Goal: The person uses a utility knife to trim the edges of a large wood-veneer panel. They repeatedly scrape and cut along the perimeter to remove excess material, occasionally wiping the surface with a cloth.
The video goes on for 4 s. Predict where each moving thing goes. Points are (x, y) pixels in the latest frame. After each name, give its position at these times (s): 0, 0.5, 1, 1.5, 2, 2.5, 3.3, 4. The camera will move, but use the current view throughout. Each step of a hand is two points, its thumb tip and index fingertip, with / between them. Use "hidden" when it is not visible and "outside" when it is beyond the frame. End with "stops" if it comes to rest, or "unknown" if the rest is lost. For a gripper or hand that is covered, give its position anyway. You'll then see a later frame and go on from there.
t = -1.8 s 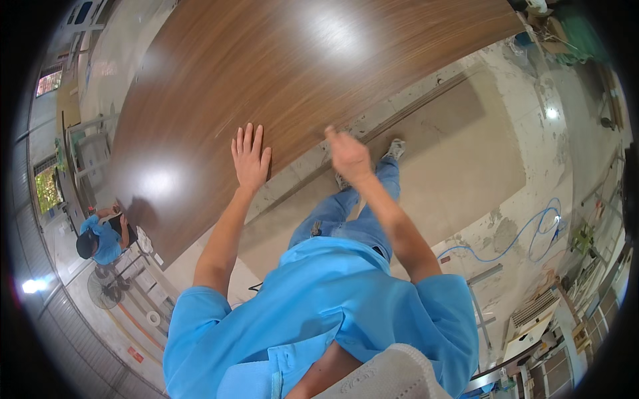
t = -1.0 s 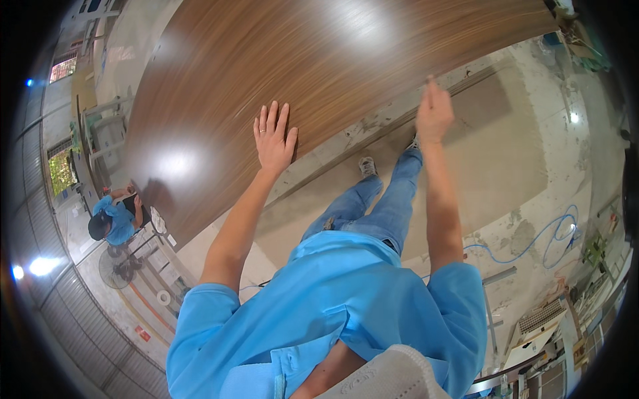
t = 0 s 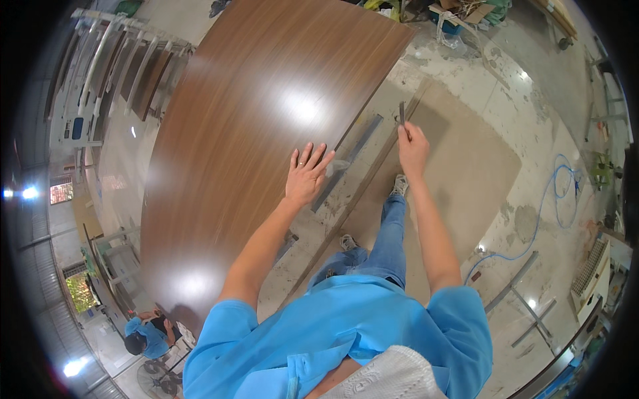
utility knife blade: (402, 113) (402, 33) (398, 45) (392, 58) (333, 149) (386, 97) (426, 33) hidden
left hand: (324, 168)/(332, 151) (317, 97)/(314, 82) (312, 93)/(308, 79) (317, 85)/(313, 72) (238, 191)/(233, 177) (236, 202)/(226, 189) unknown
right hand: (401, 128)/(403, 126) (409, 40)/(408, 36) (404, 60)/(401, 52) (400, 66)/(397, 60) (343, 158)/(336, 147) (387, 108)/(390, 105) (422, 38)/(424, 36) (382, 105)/(379, 96)

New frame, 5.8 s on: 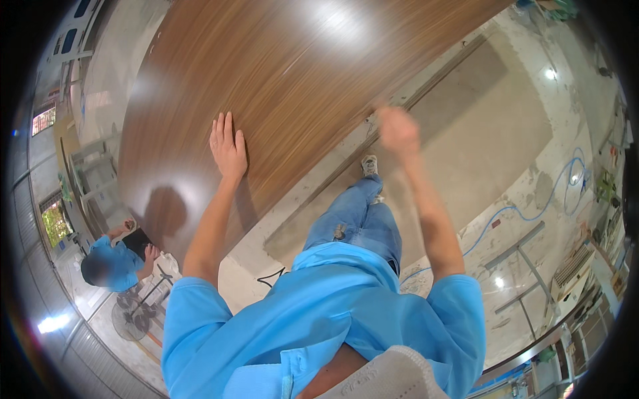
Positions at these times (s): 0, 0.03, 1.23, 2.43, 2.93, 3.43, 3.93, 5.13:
utility knife blade: hidden hidden (330, 119) (270, 194) (341, 274) (379, 313) (337, 269) (485, 224)
left hand: (240, 132)/(229, 113) (241, 129)/(230, 111) (249, 102)/(236, 85) (190, 226)/(182, 215) (188, 216)/(181, 205) (248, 304)/(253, 299) (250, 298)/(251, 292) (371, 258)/(370, 253)
right hand: (384, 115)/(378, 101) (396, 102)/(394, 88) (331, 143)/(326, 131) (274, 203)/(269, 194) (272, 268)/(270, 261) (374, 312)/(374, 310) (335, 277)/(335, 272) (474, 226)/(469, 226)

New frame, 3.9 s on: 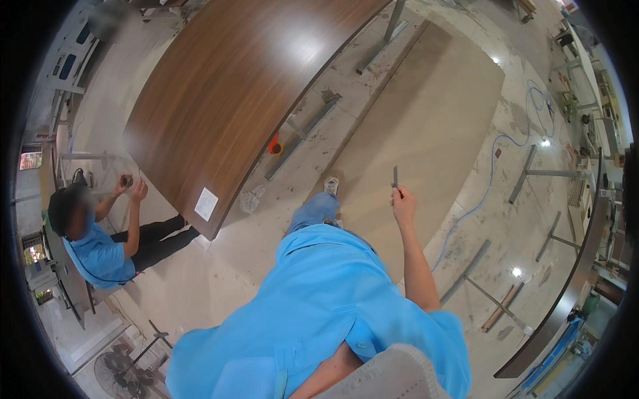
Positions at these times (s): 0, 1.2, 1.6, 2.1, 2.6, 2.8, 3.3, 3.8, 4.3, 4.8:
utility knife blade: (395, 178) (488, 102) (480, 53) (494, 70) outside outside outside outside outside outside
left hand: (284, 291)/(283, 288) (428, 99)/(425, 102) (450, 53)/(448, 56) (448, 11)/(444, 14) outside outside outside outside outside outside
right hand: (396, 189)/(394, 187) (482, 106)/(479, 107) (479, 55)/(475, 56) (490, 70)/(489, 70) outside outside outside outside outside outside

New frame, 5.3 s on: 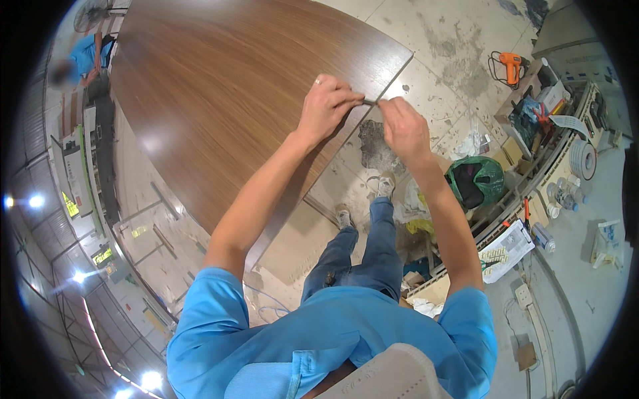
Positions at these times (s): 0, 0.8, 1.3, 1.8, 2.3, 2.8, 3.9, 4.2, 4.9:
utility knife blade: (369, 103) (350, 132) (302, 207) (270, 249) (276, 247) (439, 35) (281, 229) (253, 268) (441, 34)
left hand: (362, 96)/(364, 91) (337, 132)/(338, 128) (291, 208)/(291, 203) (262, 249)/(262, 246) (263, 250)/(260, 243) (211, 192)/(201, 181) (219, 177)/(207, 166) (220, 175)/(208, 165) (221, 186)/(210, 169)
right hand: (389, 106)/(384, 100) (366, 142)/(362, 133) (316, 215)/(309, 210) (285, 257)/(277, 251) (286, 245)/(284, 241) (429, 49)/(429, 47) (293, 234)/(281, 225) (269, 268)/(257, 260) (433, 51)/(436, 44)

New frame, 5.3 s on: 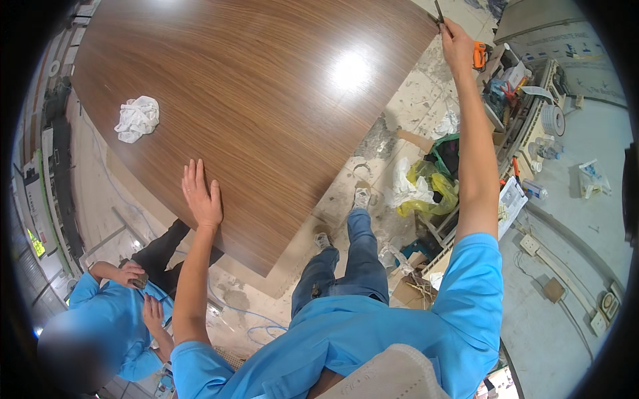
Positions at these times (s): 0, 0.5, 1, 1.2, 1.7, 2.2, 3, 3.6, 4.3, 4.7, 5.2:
utility knife blade: (439, 13) (389, 87) (425, 28) (383, 79) (385, 85) (345, 136) (269, 256) (282, 241) (424, 57) (447, 12) (402, 75)
right hand: (441, 27)/(440, 18) (397, 93)/(392, 81) (434, 38)/(430, 28) (400, 90)/(391, 77) (396, 95)/(390, 82) (356, 153)/(347, 139) (291, 258)/(276, 248) (294, 254)/(280, 243) (416, 74)/(417, 70) (444, 22)/(447, 18) (398, 94)/(400, 84)

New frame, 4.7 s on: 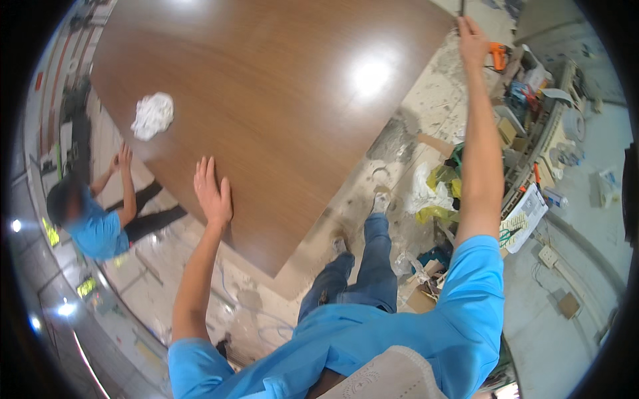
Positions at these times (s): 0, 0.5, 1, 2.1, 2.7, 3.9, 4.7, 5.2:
utility knife blade: (462, 9) (418, 73) (277, 259) (374, 130) (462, 10) (456, 8) (301, 222) (306, 219)
left hand: (226, 178)/(211, 158) (233, 168)/(217, 149) (234, 157)/(215, 139) (231, 168)/(215, 150) (225, 178)/(210, 158) (227, 179)/(213, 159) (235, 159)/(217, 143) (235, 155)/(217, 140)
right hand: (460, 19)/(462, 15) (414, 93)/(416, 82) (298, 264)/(282, 254) (374, 153)/(376, 144) (458, 20)/(459, 16) (460, 20)/(462, 14) (322, 229)/(307, 220) (321, 231)/(311, 220)

